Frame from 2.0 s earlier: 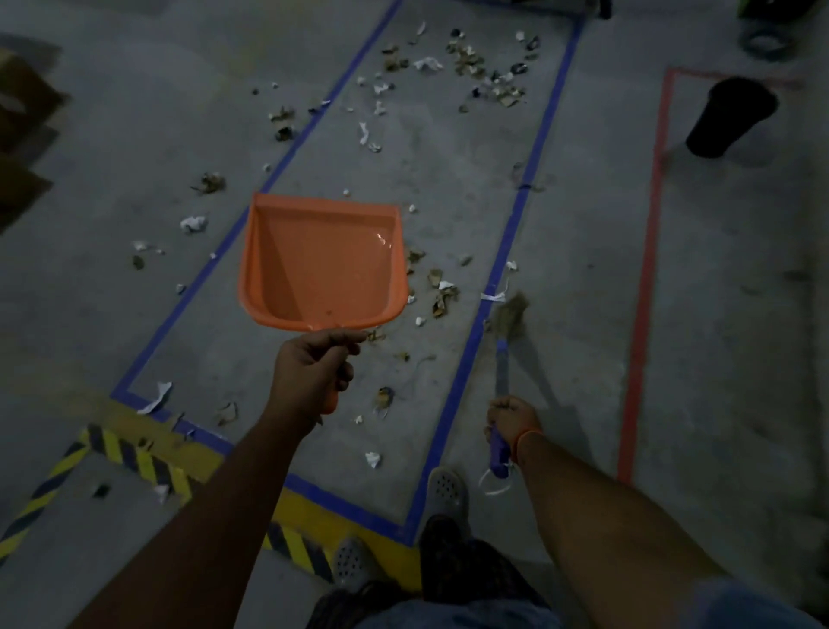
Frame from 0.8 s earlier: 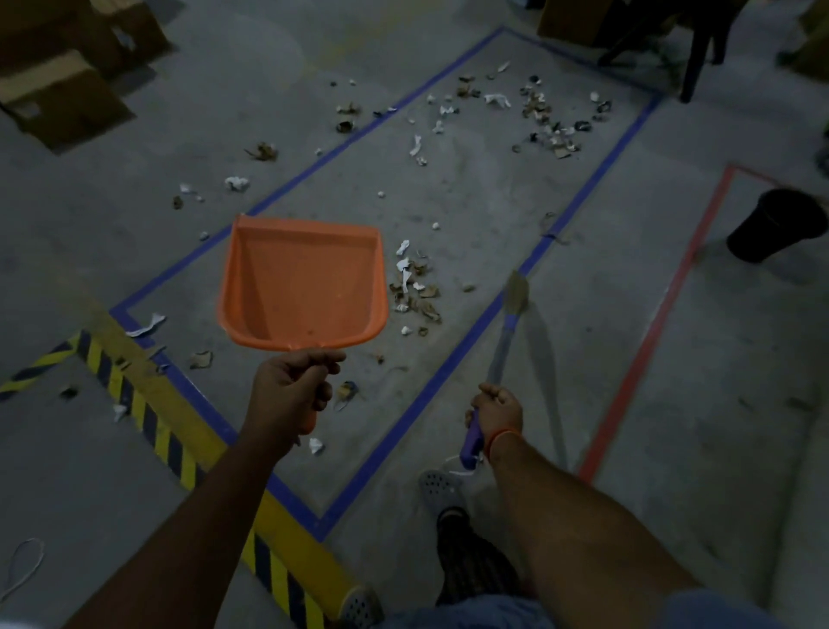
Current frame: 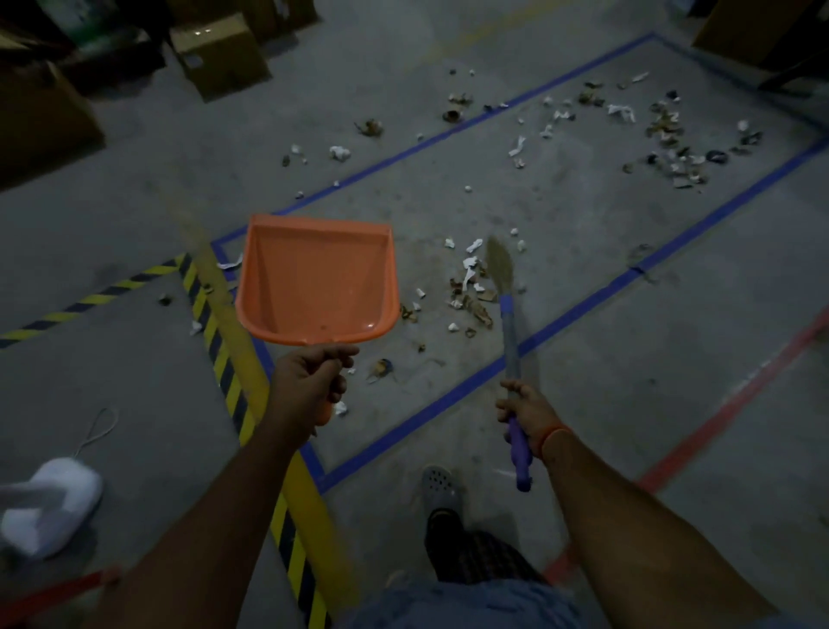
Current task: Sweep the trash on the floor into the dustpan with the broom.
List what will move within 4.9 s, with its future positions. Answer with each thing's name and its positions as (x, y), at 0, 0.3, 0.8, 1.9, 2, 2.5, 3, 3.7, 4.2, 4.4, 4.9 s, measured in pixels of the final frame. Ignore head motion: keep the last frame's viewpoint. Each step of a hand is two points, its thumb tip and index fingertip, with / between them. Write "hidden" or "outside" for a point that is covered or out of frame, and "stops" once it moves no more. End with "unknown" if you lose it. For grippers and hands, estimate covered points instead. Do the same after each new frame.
orange dustpan: (319, 283) (228, 383) (149, 501) (236, 403) (231, 394) (222, 380) (142, 408) outside outside outside outside
broom with purple and grey handle: (510, 340) (450, 405) (369, 510) (445, 395) (454, 404) (465, 342) (431, 356) (240, 381) (157, 334) (154, 328) (271, 270)
left hand: (332, 363)/(353, 353) (262, 466)/(284, 451) (211, 580)/(231, 556) (300, 473)/(314, 449) (292, 467)/(305, 444) (279, 454)/(294, 432) (213, 476)/(226, 452) (27, 533)/(36, 504) outside outside outside
right hand: (506, 407)/(501, 390) (470, 481)/(460, 461) (433, 558)/(408, 537) (488, 443)/(467, 426) (489, 446)/(472, 435) (480, 397)/(474, 377) (429, 401)/(425, 388) (270, 426)/(261, 408) (182, 370)/(178, 359) (172, 355)/(166, 354) (255, 310)/(260, 302)

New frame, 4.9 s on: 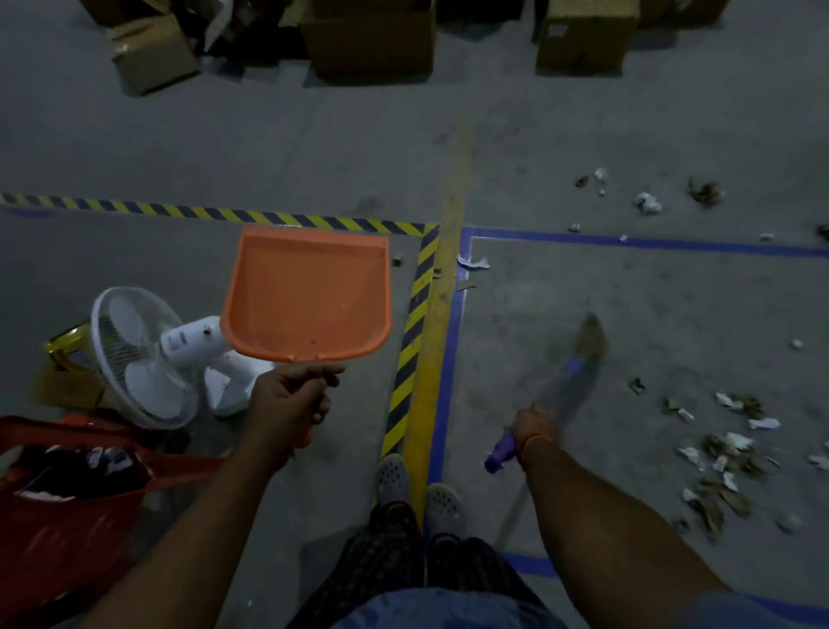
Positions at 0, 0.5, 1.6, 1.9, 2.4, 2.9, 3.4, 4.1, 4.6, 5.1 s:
orange dustpan: (308, 296) (276, 236) (300, 156) (343, 121) (426, 49) outside outside outside outside outside
broom with purple and grey handle: (558, 386) (454, 313) (520, 278) (472, 237) (499, 209) (660, 168) (571, 97) (751, 105) (693, 76) (656, 95)
crumpled white paper wad: (648, 202) (648, 202) (648, 202) (648, 202) (648, 202) (648, 202) (648, 202) outside (812, 349) (812, 349)
left hand: (322, 381)/(339, 370) (289, 315)/(306, 304) (297, 224)/(312, 216) (335, 188)/(350, 183) (411, 110)/(427, 103) (518, 53)/(536, 47) (552, 8)/(567, 7) outside outside outside
right hand: (515, 420)/(520, 406) (448, 364)/(449, 343) (487, 301)/(493, 299) (461, 276)/(466, 263) (494, 242)/(493, 240) (622, 185)/(621, 181) (561, 127)/(556, 130) (703, 126)/(701, 119) (683, 108)/(682, 100) (646, 125)/(642, 122)

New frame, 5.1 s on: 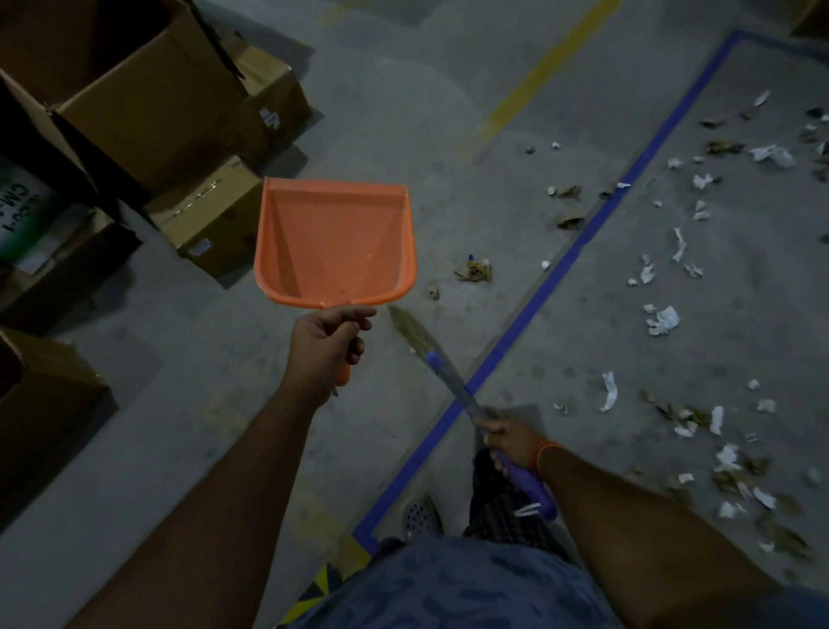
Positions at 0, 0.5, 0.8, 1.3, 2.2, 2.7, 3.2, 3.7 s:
orange dustpan: (335, 246) (319, 271) (348, 244) (404, 162) (489, 60) outside outside outside
broom with purple and grey handle: (453, 383) (500, 369) (526, 316) (525, 291) (540, 216) (617, 149) (573, 108) (683, 107)
left hand: (350, 328)/(371, 314) (336, 353)/(356, 338) (361, 323)/(381, 309) (409, 242)/(428, 230) (478, 130)/(497, 123) (478, 49)/(497, 39) outside outside
right hand: (493, 442)/(477, 427) (513, 416)/(503, 412) (521, 381)/(516, 362) (529, 340)/(521, 331) (551, 253)/(544, 247) (585, 172)/(584, 176) (572, 136)/(570, 129) (649, 118)/(644, 127)

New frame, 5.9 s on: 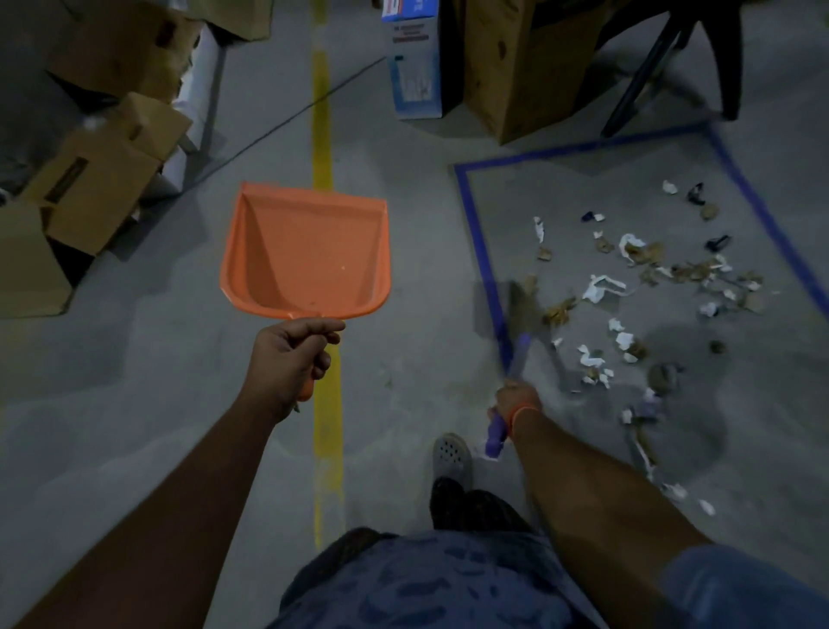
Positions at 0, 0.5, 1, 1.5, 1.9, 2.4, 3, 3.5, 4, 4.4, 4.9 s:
orange dustpan: (307, 254) (388, 142) (399, 46) (442, 6) outside outside outside outside outside outside outside
broom with purple and grey handle: (518, 359) (540, 270) (529, 234) (514, 150) (554, 163) (635, 167) (598, 127) (660, 157) (665, 77) (670, 55) (719, 90)
brown and white paper scraps: (667, 272) (670, 260) (663, 244) (669, 229) (669, 229) (706, 212) (710, 139) (720, 213) (722, 255) (722, 255) (754, 203)
left hand: (317, 340)/(338, 327) (381, 222)/(401, 215) (381, 114)/(397, 112) (419, 67)/(435, 64) (481, 15)/(498, 12) (551, 3)/(565, 4) outside outside outside outside outside
right hand: (498, 397)/(500, 390) (505, 313)/(507, 301) (492, 251)/(494, 256) (493, 180)/(493, 176) (526, 178)/(523, 180) (580, 172)/(592, 177) (562, 140)/(561, 132) (610, 141)/(628, 156) (615, 92)/(631, 94) (631, 68)/(637, 59) (681, 75)/(691, 93)

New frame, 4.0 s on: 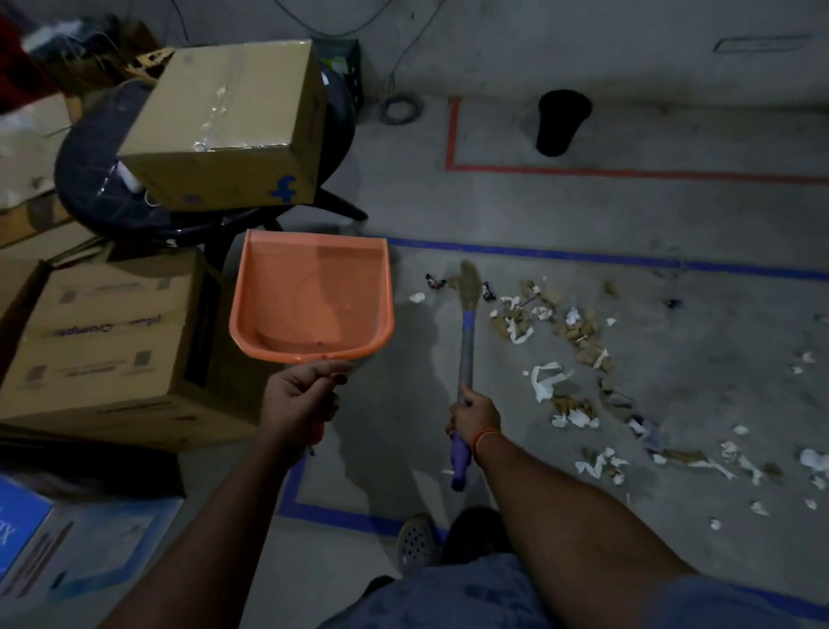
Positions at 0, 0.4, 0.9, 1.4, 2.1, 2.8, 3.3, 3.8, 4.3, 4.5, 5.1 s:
orange dustpan: (312, 298) (292, 239) (323, 183) (332, 169) (324, 166) (337, 166) (346, 168) (377, 174) (397, 186) (399, 206) (474, 345)
broom with purple and grey handle: (466, 350) (417, 316) (471, 292) (457, 273) (437, 288) (448, 280) (455, 308) (519, 314) (528, 346) (570, 355) (556, 464)
brown and white paper scraps: (557, 331) (557, 331) (553, 301) (546, 280) (546, 280) (546, 280) (546, 280) (588, 275) (601, 285) (619, 298) (706, 384)
left hand: (330, 378)/(347, 371) (304, 314)/(320, 303) (323, 252)/(341, 242) (335, 231)/(350, 229) (325, 229)/(340, 225) (334, 230)/(350, 224) (341, 233)/(357, 227) (374, 237)/(385, 238) (387, 255)/(405, 251) (390, 276)/(408, 271) (461, 424)/(486, 420)
right hand: (457, 409)/(458, 385) (408, 358)/(400, 347) (436, 312)/(449, 306) (432, 313)/(439, 301) (419, 320)/(416, 318) (428, 317)/(430, 308) (438, 338)/(434, 338) (483, 344)/(491, 335) (502, 367)/(502, 369) (536, 374)/(537, 375) (553, 523)/(544, 517)

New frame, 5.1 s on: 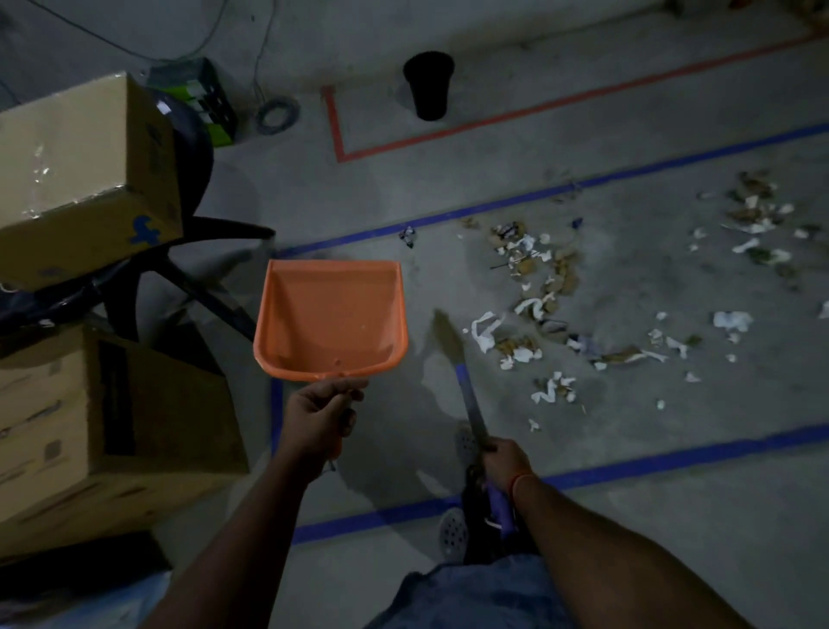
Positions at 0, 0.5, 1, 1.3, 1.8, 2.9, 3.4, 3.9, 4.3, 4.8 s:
orange dustpan: (332, 322) (433, 322) (603, 321) (613, 325) (636, 334) (684, 369) (722, 446) (800, 489) outside outside
broom with purple and grey handle: (470, 402) (609, 383) (686, 466) (699, 456) (795, 426) (766, 480) (771, 608) outside outside outside
brown and white paper scraps: (538, 285) (641, 295) (759, 309) (744, 310) (787, 312) outside outside outside outside outside
left hand: (344, 398)/(363, 386) (446, 403)/(469, 392) (608, 409)/(636, 399) (618, 413)/(638, 404) (635, 421)/(661, 416) (680, 459)/(708, 453) (721, 548)/(753, 541) (806, 596)/outside outside outside
right hand: (479, 455)/(473, 453) (600, 430)/(589, 417) (743, 543)/(741, 547) (729, 525)/(719, 515) (809, 504)/(789, 477) (805, 560)/(794, 554) outside outside outside outside

